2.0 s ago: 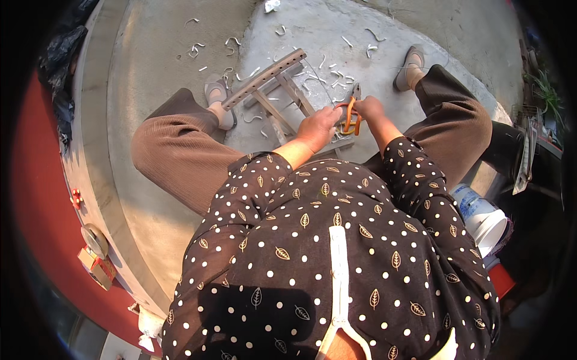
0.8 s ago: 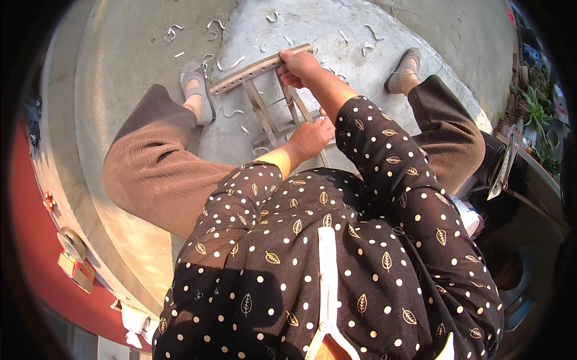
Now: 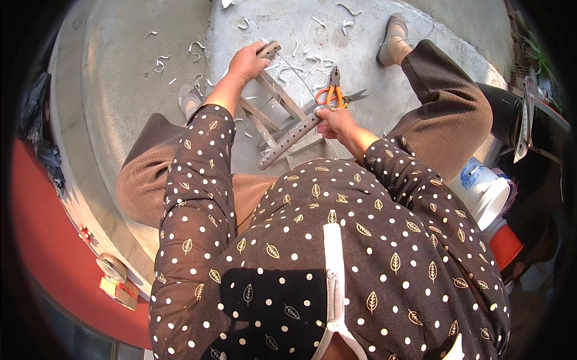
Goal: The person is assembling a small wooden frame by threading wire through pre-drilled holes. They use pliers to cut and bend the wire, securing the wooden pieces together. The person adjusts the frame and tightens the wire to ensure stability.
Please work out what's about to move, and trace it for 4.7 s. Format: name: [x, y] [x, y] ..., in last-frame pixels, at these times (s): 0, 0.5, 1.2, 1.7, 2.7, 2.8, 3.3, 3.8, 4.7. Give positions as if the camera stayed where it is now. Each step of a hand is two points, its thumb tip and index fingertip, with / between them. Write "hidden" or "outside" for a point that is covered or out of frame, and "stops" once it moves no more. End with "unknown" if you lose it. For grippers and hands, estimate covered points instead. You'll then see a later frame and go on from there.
wooden folding stool frame: [275, 106] [281, 95] [275, 100] [275, 100] [271, 100] [275, 98] [270, 102] [267, 106] [269, 110]
left hand: [269, 64]/[264, 46] [260, 58]/[254, 47] [195, 37]/[195, 44] [151, 62]/[153, 60] [241, 51]/[226, 57] [251, 46]/[244, 55] [248, 52]/[240, 59] [245, 54]/[235, 61] [306, 101]/[299, 96]
right hand: [316, 111]/[319, 118] [326, 69]/[332, 79] [342, 73]/[338, 75] [385, 17]/[370, 16] outside outside outside outside unknown

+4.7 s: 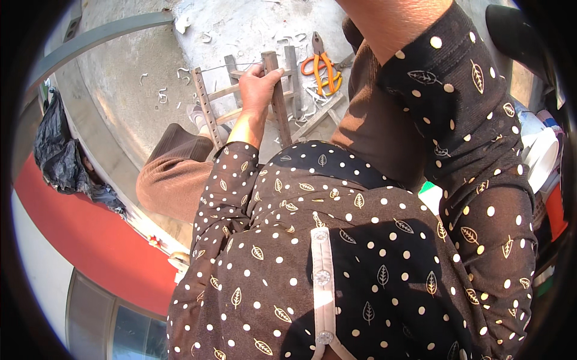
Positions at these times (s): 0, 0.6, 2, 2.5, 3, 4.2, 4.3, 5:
wooden folding stool frame: [242, 97] [235, 102] [241, 99] [245, 98] [245, 98] [251, 97] stops
left hand: [281, 71]/[275, 69] [224, 82]/[223, 74] [191, 81]/[182, 82] [200, 67]/[200, 71] [202, 64]/[202, 71] [206, 64]/[209, 70] [206, 64]/[209, 70] [174, 67]/[176, 70]

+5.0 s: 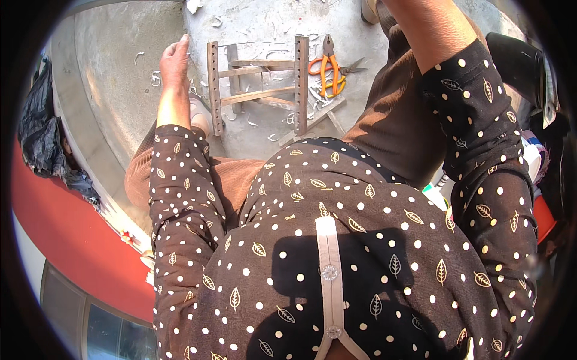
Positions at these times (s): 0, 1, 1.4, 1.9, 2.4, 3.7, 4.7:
wooden folding stool frame: [258, 83] [258, 83] [258, 83] [258, 83] [258, 83] [260, 80] [230, 85]
orange-handled pliers: hidden [345, 80] [343, 22] [175, 99] [169, 121] outside hidden
left hand: [185, 38]/[185, 43] [116, 96]/[117, 86] [110, 84]/[114, 74] [137, 63]/[151, 53] [136, 70]/[147, 60] [314, 86]/[285, 61] [228, 90]/[212, 67]
right hand: outside [345, 66]/[351, 68] [348, 20]/[352, 23] [178, 80]/[190, 78] [202, 116]/[195, 107] outside outside

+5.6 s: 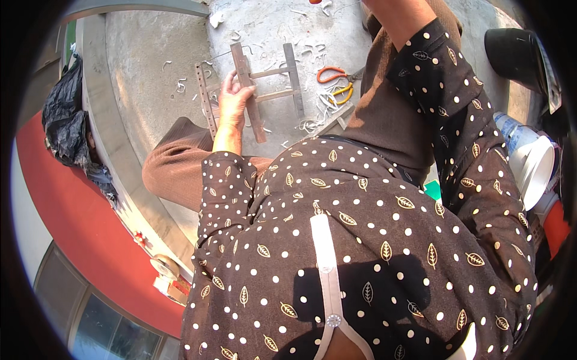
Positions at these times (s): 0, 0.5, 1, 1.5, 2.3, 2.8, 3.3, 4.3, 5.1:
wooden folding stool frame: [252, 90] [246, 91] [255, 92] [264, 92] [264, 93] [264, 94] [265, 94] [264, 97] [245, 91]
orange-handled pliers: [316, 2] [312, 10] [269, 9] [270, 15] [265, 23] [267, 33] [270, 46] [273, 53] [259, 32]
left hand: [253, 89]/[239, 70] [240, 91]/[230, 75] [233, 96]/[224, 82] [235, 95]/[233, 85] unknown
right hand: outside outside [287, 21]/[267, 15] [291, 26]/[281, 24] [295, 37]/[288, 35] [299, 47]/[295, 45] [298, 49]/[287, 47] [308, 59]/[298, 51] [289, 41]/[281, 34]

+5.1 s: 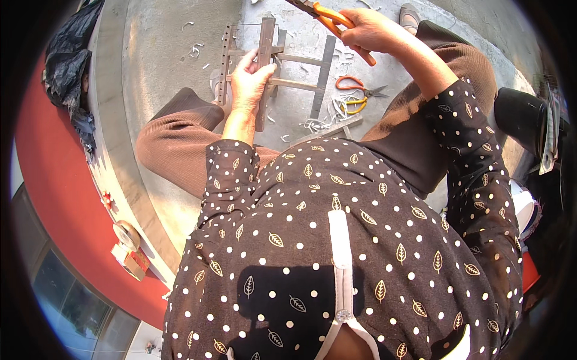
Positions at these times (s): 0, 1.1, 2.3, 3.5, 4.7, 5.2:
wooden folding stool frame: [275, 72] [302, 63] [284, 42] [281, 49] [278, 43] [251, 43]
orange-handled pliers: [332, 19] [392, 39] [364, 95] stops
long thin metal wire: hidden [441, 24] [447, 11] outside outside outside
left hand: [275, 67]/[262, 49] [266, 63]/[240, 49] [261, 65]/[255, 67] [258, 67]/[250, 69] [344, 63]/[332, 61] [292, 63]/[291, 57]
right hand: [345, 39]/[337, 30] [392, 53]/[394, 52] [407, 48]/[407, 50] [405, 6]/[405, 5] [383, 33]/[384, 33] [347, 41]/[347, 39]

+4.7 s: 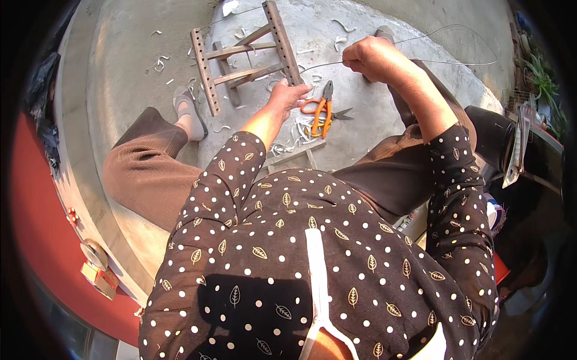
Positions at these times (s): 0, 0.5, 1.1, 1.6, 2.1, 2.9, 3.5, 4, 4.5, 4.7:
wooden folding stool frame: [245, 61] [221, 64] [215, 72] [216, 75] [224, 76] [235, 71] [236, 71] [238, 71] [244, 69] [244, 69]
long thin metal wire: [442, 29] [394, 40] [352, 47] [340, 47] [352, 46] [364, 29] [360, 25] [352, 39] [367, 29] [368, 27]
left hand: [308, 85]/[296, 81] [260, 88]/[259, 81] [242, 97]/[242, 86] [251, 99]/[250, 89] [270, 98]/[266, 94] [278, 95]/[277, 95] [287, 94]/[283, 92] [291, 98]/[281, 99] [285, 107]/[278, 109] [285, 103]/[280, 110]
right hand: [352, 63]/[352, 62] [316, 70]/[316, 67] [295, 81]/[293, 77] [278, 92]/[279, 89] [295, 93]/[294, 89] [310, 88]/[309, 85] [321, 87]/[322, 84] [328, 85]/[331, 84] [317, 91]/[320, 91] [313, 91]/[310, 89]

